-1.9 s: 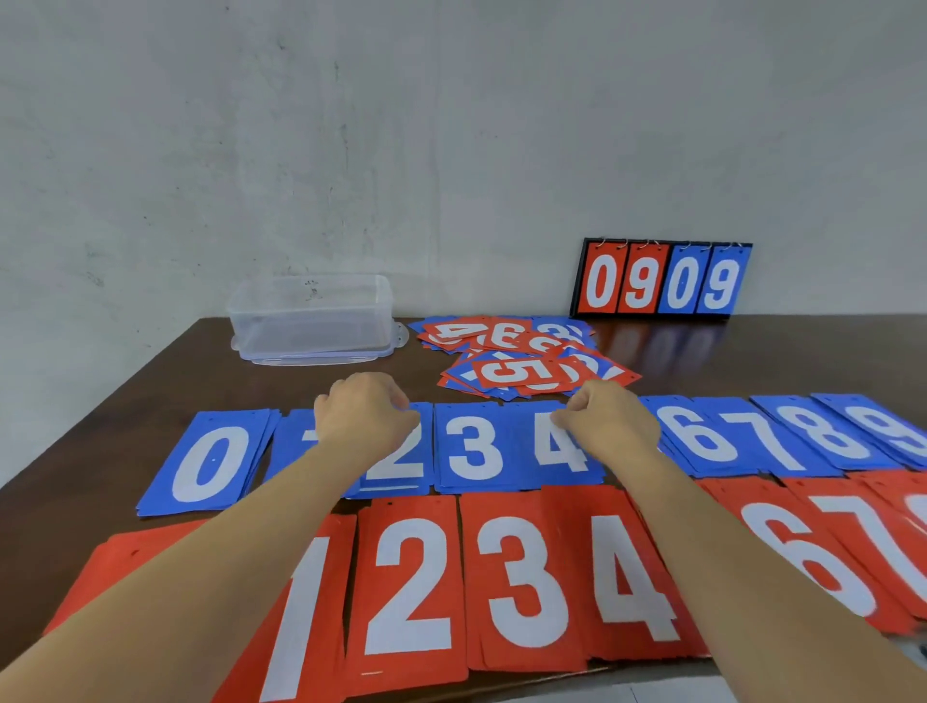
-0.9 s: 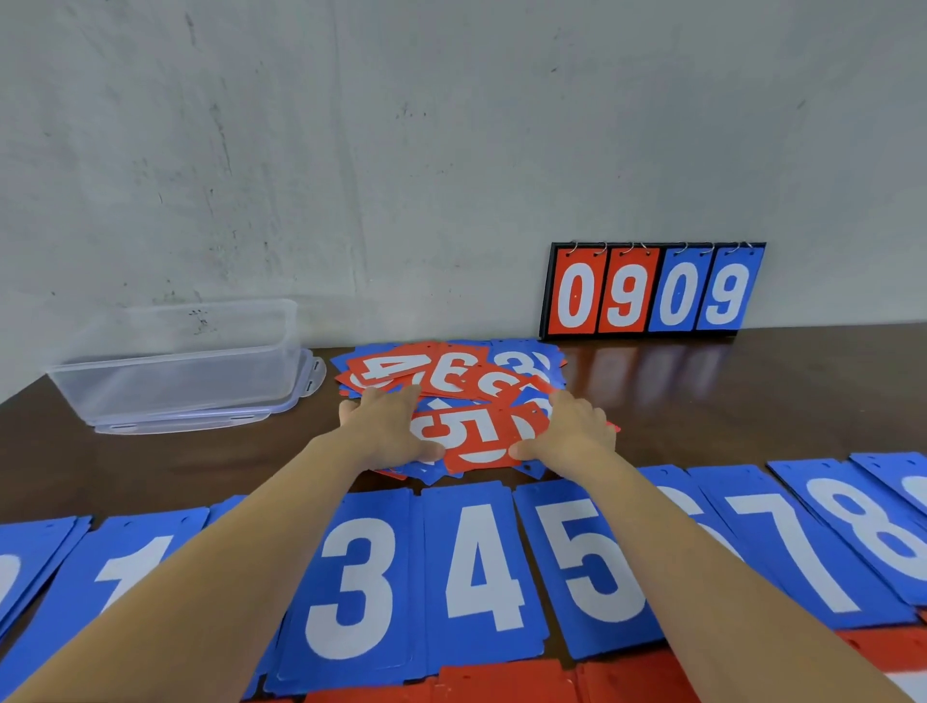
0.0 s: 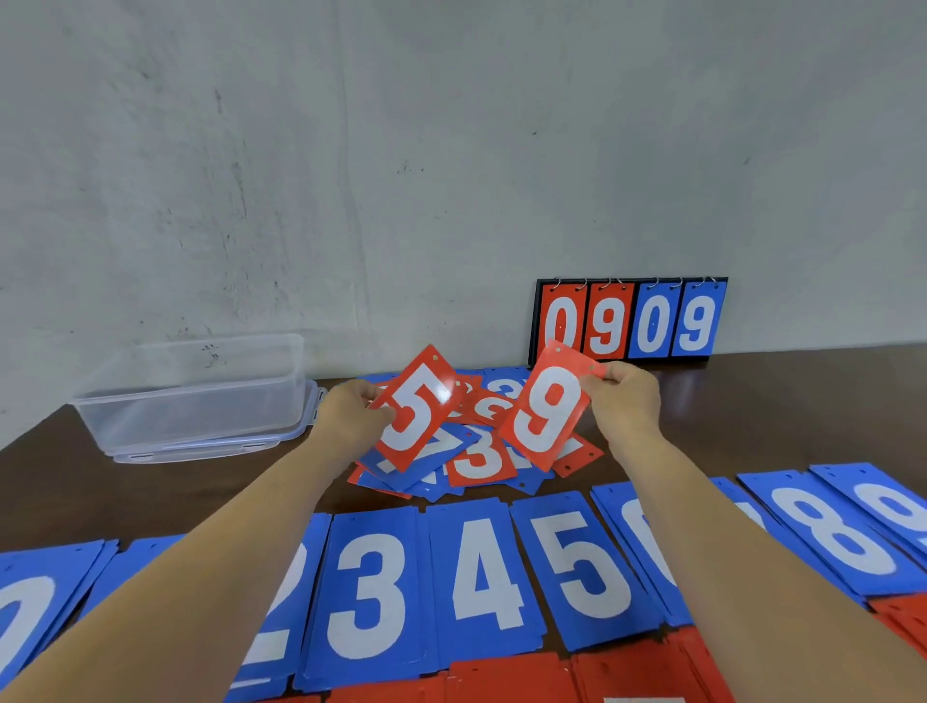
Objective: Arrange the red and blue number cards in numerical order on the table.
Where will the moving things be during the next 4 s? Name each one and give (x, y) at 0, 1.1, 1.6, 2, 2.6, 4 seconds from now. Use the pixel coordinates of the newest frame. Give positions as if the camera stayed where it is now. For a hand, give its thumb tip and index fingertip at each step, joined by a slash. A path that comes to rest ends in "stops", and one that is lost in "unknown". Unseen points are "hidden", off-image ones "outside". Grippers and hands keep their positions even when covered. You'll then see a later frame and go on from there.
red 5 card: (414, 406) (419, 502) outside outside outside outside
red 9 card: (547, 406) (629, 438) (878, 609) outside outside outside
left hand: (395, 406)/(388, 404) (400, 539)/(393, 507) outside outside/(605, 693) outside/(649, 666) (626, 578)/(570, 526)
right hand: (589, 368)/(584, 377) (650, 422)/(656, 412) (896, 563)/(889, 531) outside outside (808, 550)/(782, 510)

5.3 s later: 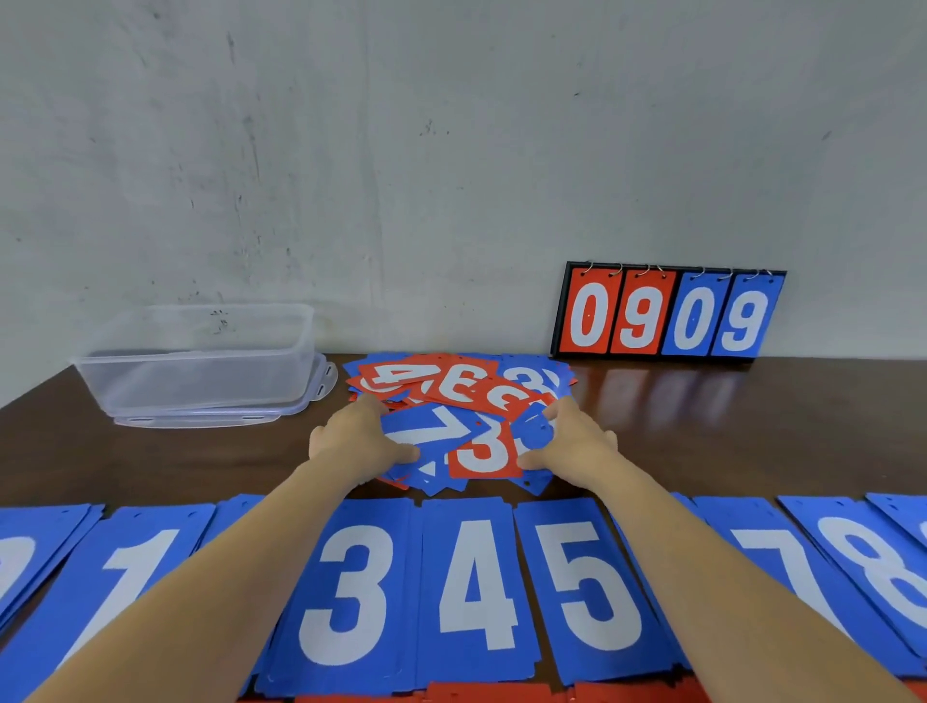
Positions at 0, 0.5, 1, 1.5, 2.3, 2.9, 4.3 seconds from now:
blue 7 card: (424, 431) (404, 431) (386, 398) (447, 421) (434, 528) (463, 494) (792, 530)
blue 1 card: (533, 428) (567, 419) (646, 381) (547, 513) (340, 648) (89, 574) (106, 590)
left hand: (417, 446)/(379, 407) (360, 407)/(343, 413) (347, 443)/(361, 432) (434, 509)/(444, 505) (292, 626)/(293, 616) (66, 558)/(54, 562) (490, 525)/(439, 475)
right hand: (516, 458)/(544, 415) (607, 371)/(609, 375) (689, 366)/(696, 369) (578, 434)/(582, 448) (452, 587)/(430, 525) (494, 516)/(511, 462) (878, 558)/(877, 537)

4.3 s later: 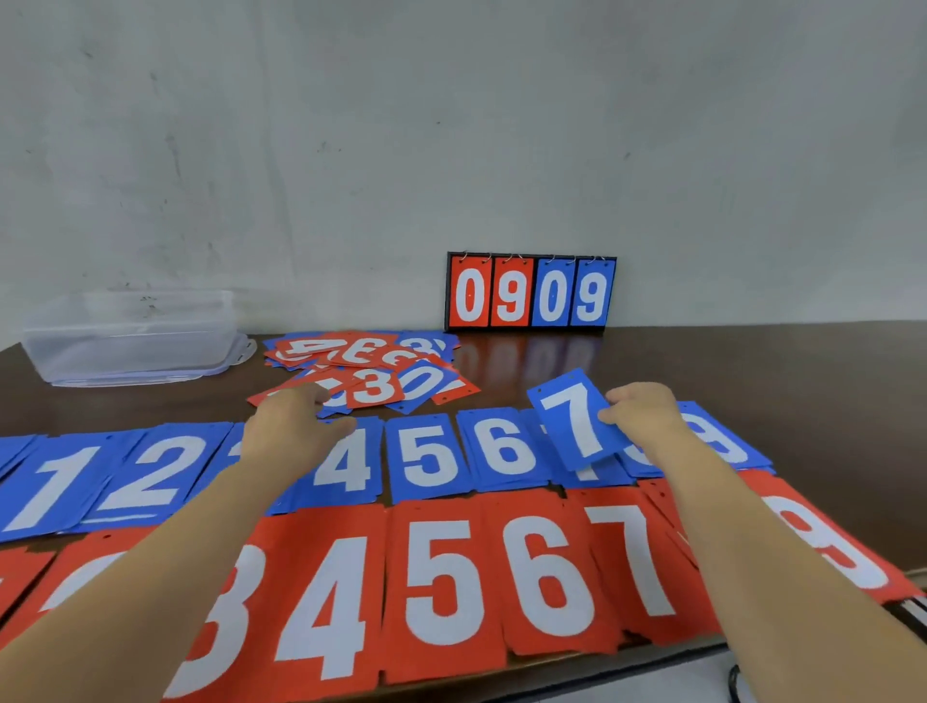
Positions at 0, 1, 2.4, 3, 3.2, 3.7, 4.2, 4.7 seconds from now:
blue 7 card: (577, 419) (575, 441) stops
red 4 card: (301, 386) (303, 390) (299, 382) (332, 399) (347, 407) (353, 543) (323, 595) (325, 602)
red 3 card: (372, 387) (372, 387) (390, 344) (287, 341) (284, 393) (207, 540) (191, 625) (200, 625)
left hand: (353, 417)/(321, 391) (270, 394)/(237, 370) (262, 364)/(260, 368) (267, 393)/(275, 392) (233, 416)/(255, 425) (167, 527)/(169, 538) (158, 591)/(149, 573) (190, 546)/(174, 493)
right hand: (611, 420)/(621, 413) (408, 373)/(428, 372) (415, 350)/(420, 352) (319, 358)/(319, 358) (322, 403)/(322, 406) (373, 537)/(378, 504) (335, 582)/(381, 515) (348, 528)/(371, 490)

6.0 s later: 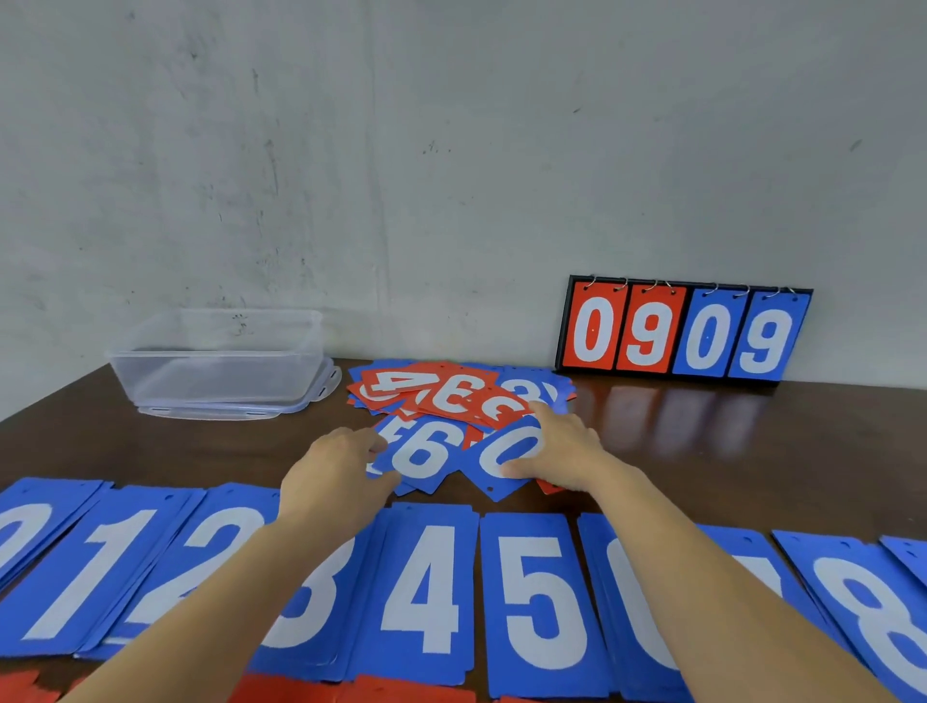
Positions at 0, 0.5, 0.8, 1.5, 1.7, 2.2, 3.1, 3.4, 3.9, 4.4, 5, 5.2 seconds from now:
blue 0 card: (507, 455) (510, 454) (505, 429) (499, 356) (467, 340) (418, 380) (264, 442) (96, 487) outside (30, 526) (11, 542) (11, 542)
red 7 card: (565, 477) (565, 477) (565, 477) (565, 477) (551, 461) (539, 446) (526, 384) (440, 412) (367, 432) (363, 544) (457, 679) outside
left hand: (398, 464)/(382, 431) (408, 459)/(394, 428) (430, 456)/(415, 432) (490, 373)/(488, 378) (433, 354)/(429, 366) (376, 381)/(379, 390) (212, 415)/(227, 420) (47, 460)/(8, 467) outside outside (101, 515)/(129, 454) (218, 515)/(231, 454)
right hand: (497, 464)/(528, 399) (496, 473)/(518, 402) (498, 445)/(529, 394) (508, 352)/(513, 368) (538, 448)/(580, 422) (526, 465)/(578, 417) (531, 415)/(554, 393) (469, 414)/(479, 414) (429, 438)/(441, 415) (459, 485)/(475, 448) (548, 581)/(550, 557) (724, 646)/(716, 615)

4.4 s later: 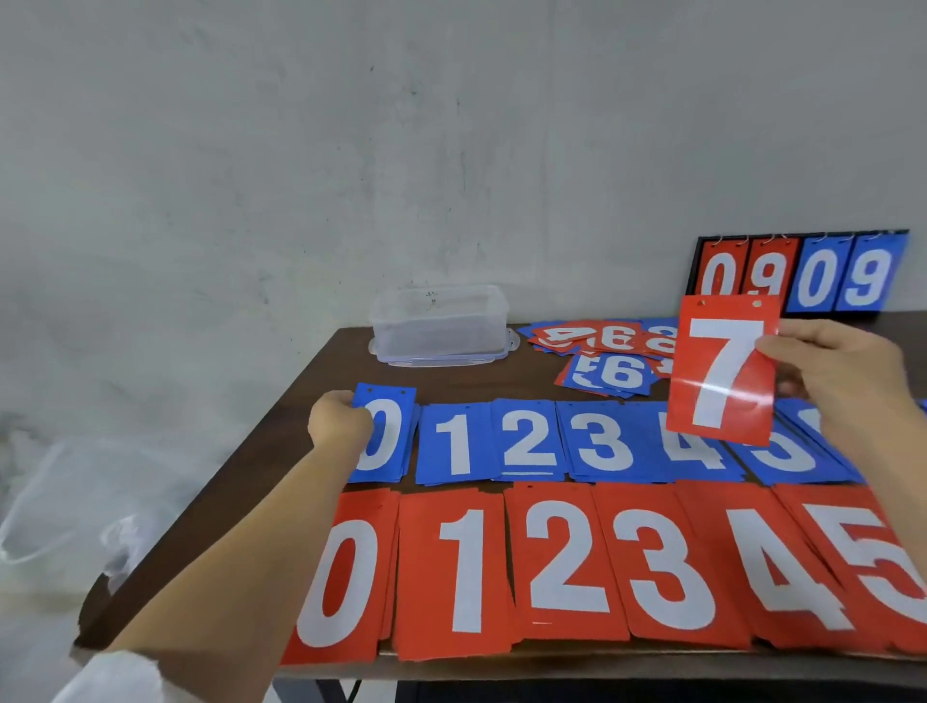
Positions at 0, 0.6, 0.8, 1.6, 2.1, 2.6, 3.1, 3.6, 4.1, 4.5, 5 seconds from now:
red 7 card: (724, 368) (825, 419) outside outside outside stops
red 6 card: (616, 338) (616, 338) (616, 338) (616, 338) (616, 338) (616, 338) (616, 338) (618, 337) (609, 363) (599, 365) (593, 338)
red 8 card: (662, 345) (662, 345) (662, 345) (662, 345) (662, 345) (662, 345) (662, 345) (674, 353) (679, 356) (675, 357) (681, 346)
left hand: (352, 420)/(347, 394) (470, 404)/(464, 370) (562, 392)/(547, 360) (823, 440)/(783, 397) (831, 441)/(788, 394) (721, 405)/(695, 375) (652, 377)/(620, 342) (658, 374)/(624, 345) (628, 361)/(606, 365) (629, 365)/(576, 357) (585, 332)/(575, 328)
right hand: (765, 338)/(766, 318) (844, 376)/(841, 365) outside outside outside (860, 403)/(861, 401) (725, 368)/(731, 347) (681, 371)/(693, 343) (682, 358)/(703, 348) (680, 360)/(714, 333) (696, 339)/(716, 319)

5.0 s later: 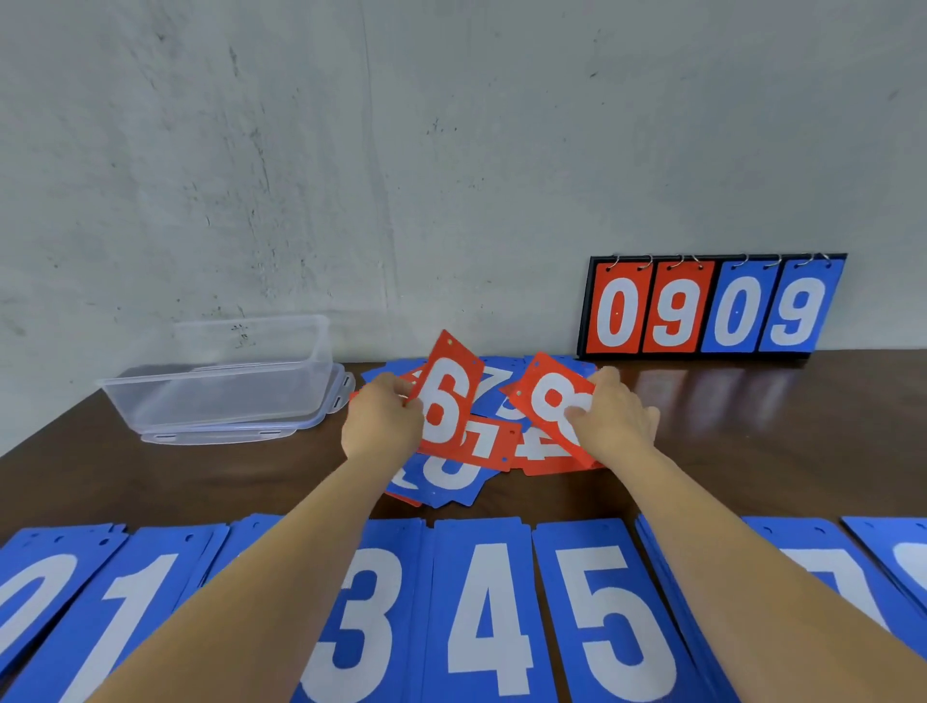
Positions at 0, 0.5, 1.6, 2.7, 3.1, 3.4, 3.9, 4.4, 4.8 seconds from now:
red 6 card: (442, 394) (398, 374) (450, 583) outside outside outside outside hidden hidden
red 8 card: (558, 404) (570, 382) (730, 615) outside outside outside outside hidden hidden
red 4 card: (394, 407) (394, 407) (394, 407) (394, 407) (394, 407) (394, 407) (394, 407) (393, 406) (416, 406)
red 5 card: (485, 441) (485, 441) (485, 441) (485, 441) (485, 441) (485, 441) (485, 441) (455, 440) (454, 436)
left hand: (412, 397)/(405, 387) (372, 403)/(371, 399) (411, 646)/(396, 589) outside outside outside (442, 565)/(421, 515) (351, 415)/(348, 400) (398, 403)/(383, 366)
right hand: (567, 403)/(595, 375) (596, 387)/(595, 386) (779, 623)/(795, 641) outside outside outside (691, 553)/(694, 545) (483, 444)/(527, 457) (458, 442)/(520, 415)

